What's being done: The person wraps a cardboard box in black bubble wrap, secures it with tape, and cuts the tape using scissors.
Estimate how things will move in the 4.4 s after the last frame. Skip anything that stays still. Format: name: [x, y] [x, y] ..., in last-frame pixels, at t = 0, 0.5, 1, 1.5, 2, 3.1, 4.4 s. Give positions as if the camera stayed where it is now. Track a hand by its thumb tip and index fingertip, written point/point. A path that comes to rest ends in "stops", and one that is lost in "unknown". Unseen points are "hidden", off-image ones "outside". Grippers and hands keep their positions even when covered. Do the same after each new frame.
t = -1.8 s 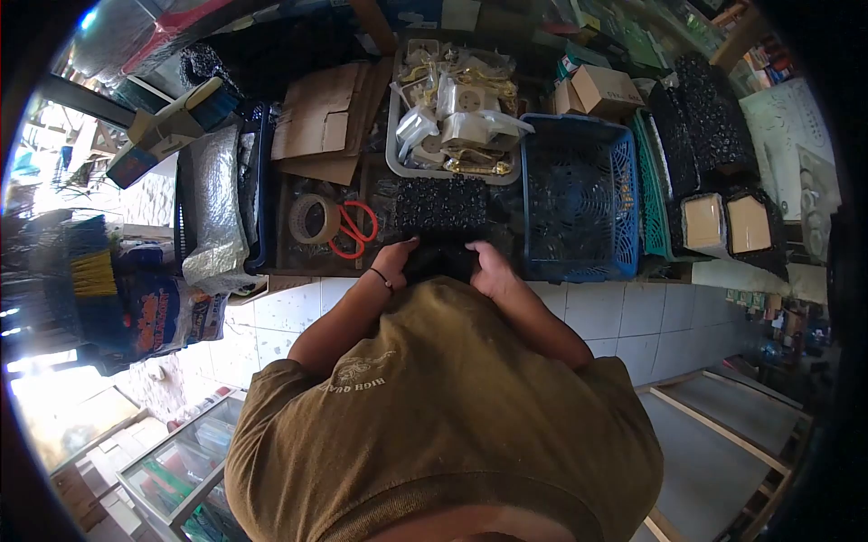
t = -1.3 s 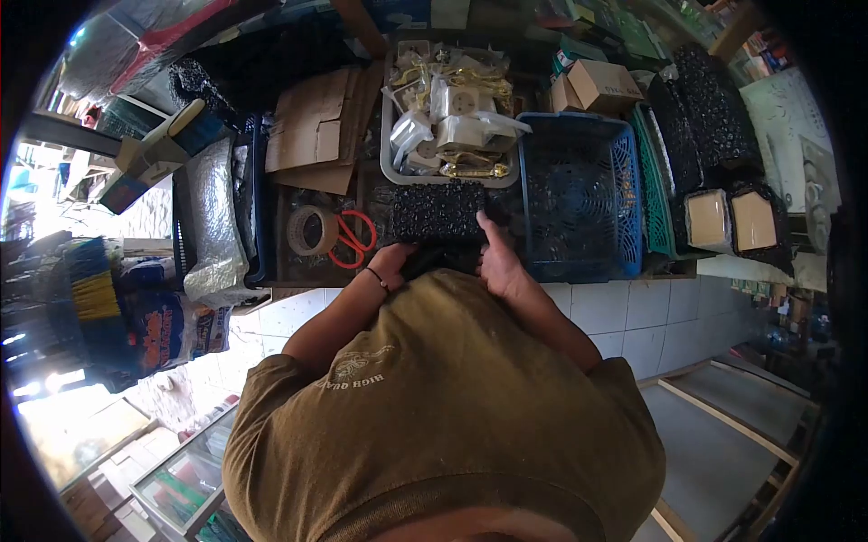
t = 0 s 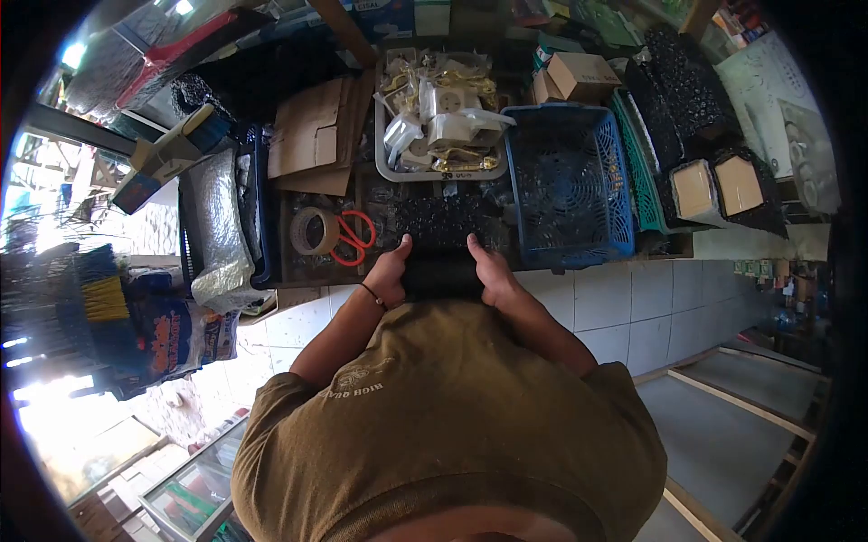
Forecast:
left hand: [408, 233]/[434, 245] [404, 235]/[409, 237] [409, 249]/[421, 257] [402, 223]/[439, 242] [411, 239]/[434, 244] [408, 234]/[423, 242] [419, 250]/[407, 240]
right hand: [472, 234]/[458, 247] [468, 236]/[472, 239] [467, 250]/[467, 258] [466, 255]/[475, 259] [471, 256]/[460, 263] [477, 228]/[455, 241] [479, 240]/[489, 225]

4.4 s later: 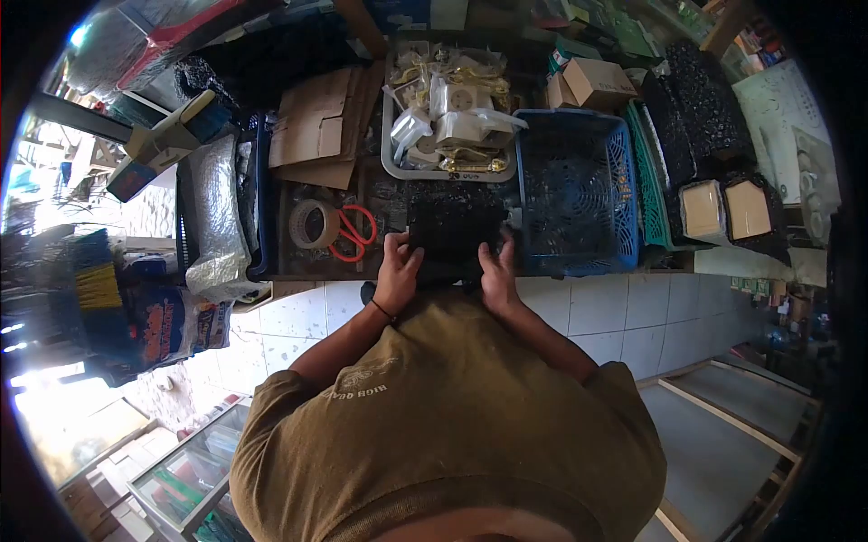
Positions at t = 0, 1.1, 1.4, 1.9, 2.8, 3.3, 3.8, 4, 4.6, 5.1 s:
cardboard box in black bubble wrap: [453, 233] [456, 244] [449, 232] [446, 235] [443, 227] [442, 206] stops
left hand: [421, 251]/[409, 239] [418, 215]/[442, 223] [411, 231]/[423, 238] [408, 240]/[414, 241] [410, 233]/[417, 242] [408, 216]/[395, 221] [423, 235]/[418, 212] [423, 229]/[421, 215] stops
right hand: [483, 244]/[494, 229] [474, 247]/[484, 237] [474, 256]/[467, 253] [484, 256]/[476, 250] [473, 249]/[479, 222] [466, 226]/[476, 196] [467, 225]/[477, 196] [467, 225]/[478, 197] [471, 223]/[472, 195] [470, 222]/[473, 210]

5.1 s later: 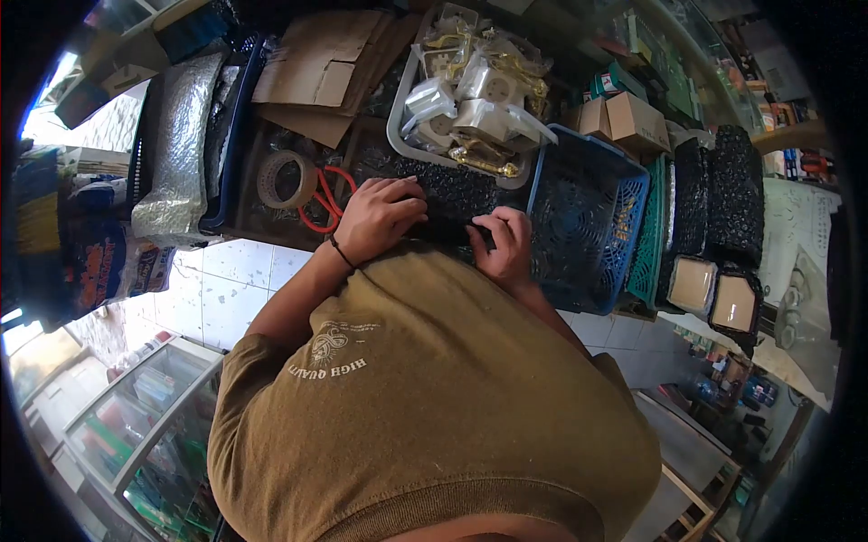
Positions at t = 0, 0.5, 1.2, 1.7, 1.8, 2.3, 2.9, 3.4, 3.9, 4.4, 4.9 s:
cardboard box in black bubble wrap: [453, 203] [455, 204] [435, 204] [420, 201] [427, 201] [426, 206] [426, 213] [421, 224] stops
roll of clear packing tape: [286, 180] [286, 180] [286, 180] [286, 180] [286, 180] [284, 177] [307, 160] [408, 184] [375, 213] [333, 255] [341, 280]
left hand: [421, 219]/[420, 211] [421, 219]/[420, 210] [415, 220]/[415, 211] [389, 209]/[387, 203] [377, 201]/[372, 196] [305, 196]/[296, 193] [319, 195]/[316, 186] [387, 232]/[380, 216] [351, 213]/[340, 209] [273, 241]/[270, 249] [260, 270]/[264, 269]
right hand: [471, 229]/[479, 219] [472, 229]/[477, 222] [443, 228]/[456, 195] [439, 231]/[441, 196] [441, 231]/[444, 197] [440, 240]/[447, 204] [450, 226]/[453, 210] [402, 195]/[387, 187] [358, 229]/[360, 224] [320, 285]/[329, 276] [302, 214]/[322, 193]

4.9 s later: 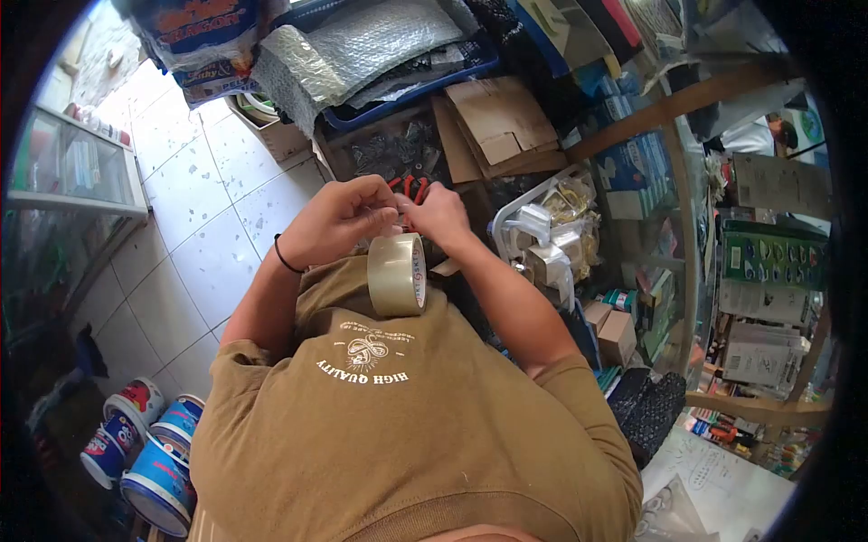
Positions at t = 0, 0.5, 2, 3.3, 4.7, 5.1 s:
roll of clear packing tape: [396, 275] [397, 277] [431, 306] [424, 301] [404, 269] [406, 236]
orange-handled scissors: [412, 188] [438, 198] [519, 295] [509, 287] [418, 190] [422, 203]
left hand: [391, 209]/[388, 211] [399, 214]/[391, 219] [461, 252]/[452, 245] [400, 245]/[420, 259] [368, 193]/[402, 229] [384, 209]/[396, 205]
right hand: [402, 199]/[424, 201] [428, 207]/[434, 199] [503, 318]/[532, 284] [499, 298]/[522, 287] [412, 195]/[433, 195] [440, 187]/[438, 199]

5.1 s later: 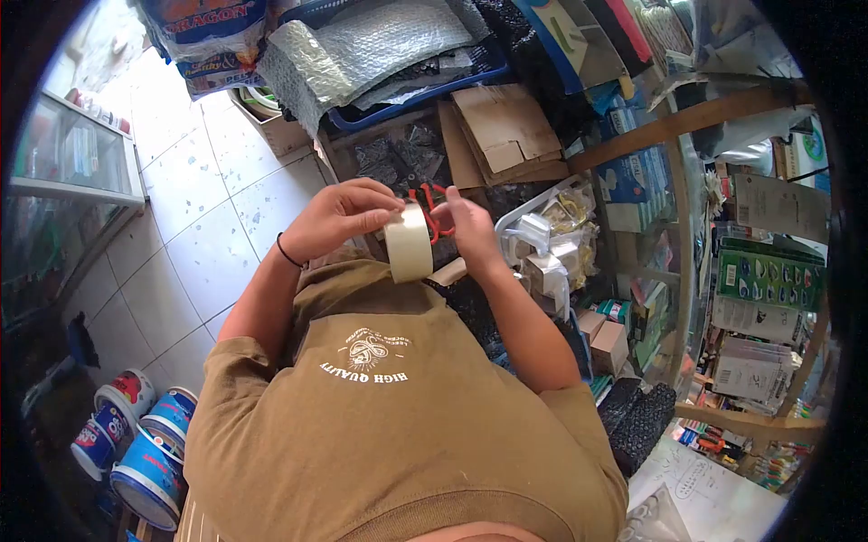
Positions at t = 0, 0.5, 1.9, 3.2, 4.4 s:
roll of clear packing tape: [408, 244] [427, 201] [388, 173] [395, 168] [395, 168]
orange-handled scissors: [426, 203] [426, 203] [426, 203] [422, 199] [553, 323]
cut strip of clear tape: hidden hidden [325, 184] hidden [428, 180]
left hand: [388, 216]/[400, 212] [397, 204]/[409, 189] [319, 171]/[324, 168] [421, 248]/[421, 220] [425, 178]/[428, 194]
right hand: [444, 195]/[440, 206] [424, 215]/[432, 206] [402, 201]/[404, 183] [417, 212]/[438, 199] [506, 313]/[502, 302]

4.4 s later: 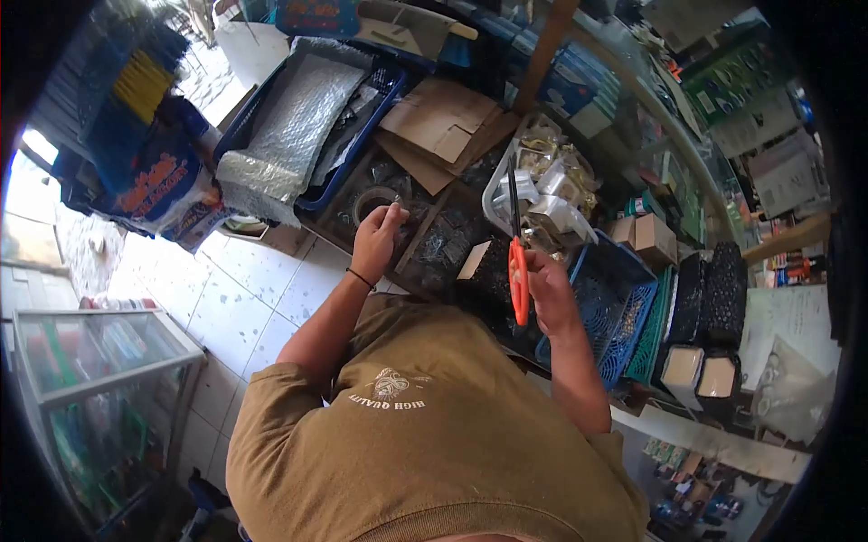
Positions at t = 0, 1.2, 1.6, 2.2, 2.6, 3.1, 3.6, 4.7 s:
orange-handled scissors: [517, 257] [574, 341] [602, 401] [620, 425] [621, 429] [566, 441] stops
cut strip of clear tape: [399, 206] [510, 355] [567, 402] [591, 421] [593, 421] [616, 406] [616, 414] [599, 415]
left hand: [394, 206]/[407, 216] [502, 349]/[504, 339] [577, 394]/[571, 377] [602, 413]/[596, 407] [610, 403]/[602, 400] [638, 392]/[624, 389] [641, 397]/[623, 399] [626, 394]/[609, 397]
right hand: [517, 270]/[512, 263] [540, 338]/[552, 347] [575, 398]/[586, 401] [601, 422]/[602, 419] [603, 426]/[600, 423] [548, 442]/[544, 438] [553, 445]/[534, 436] [557, 442]/[537, 431]

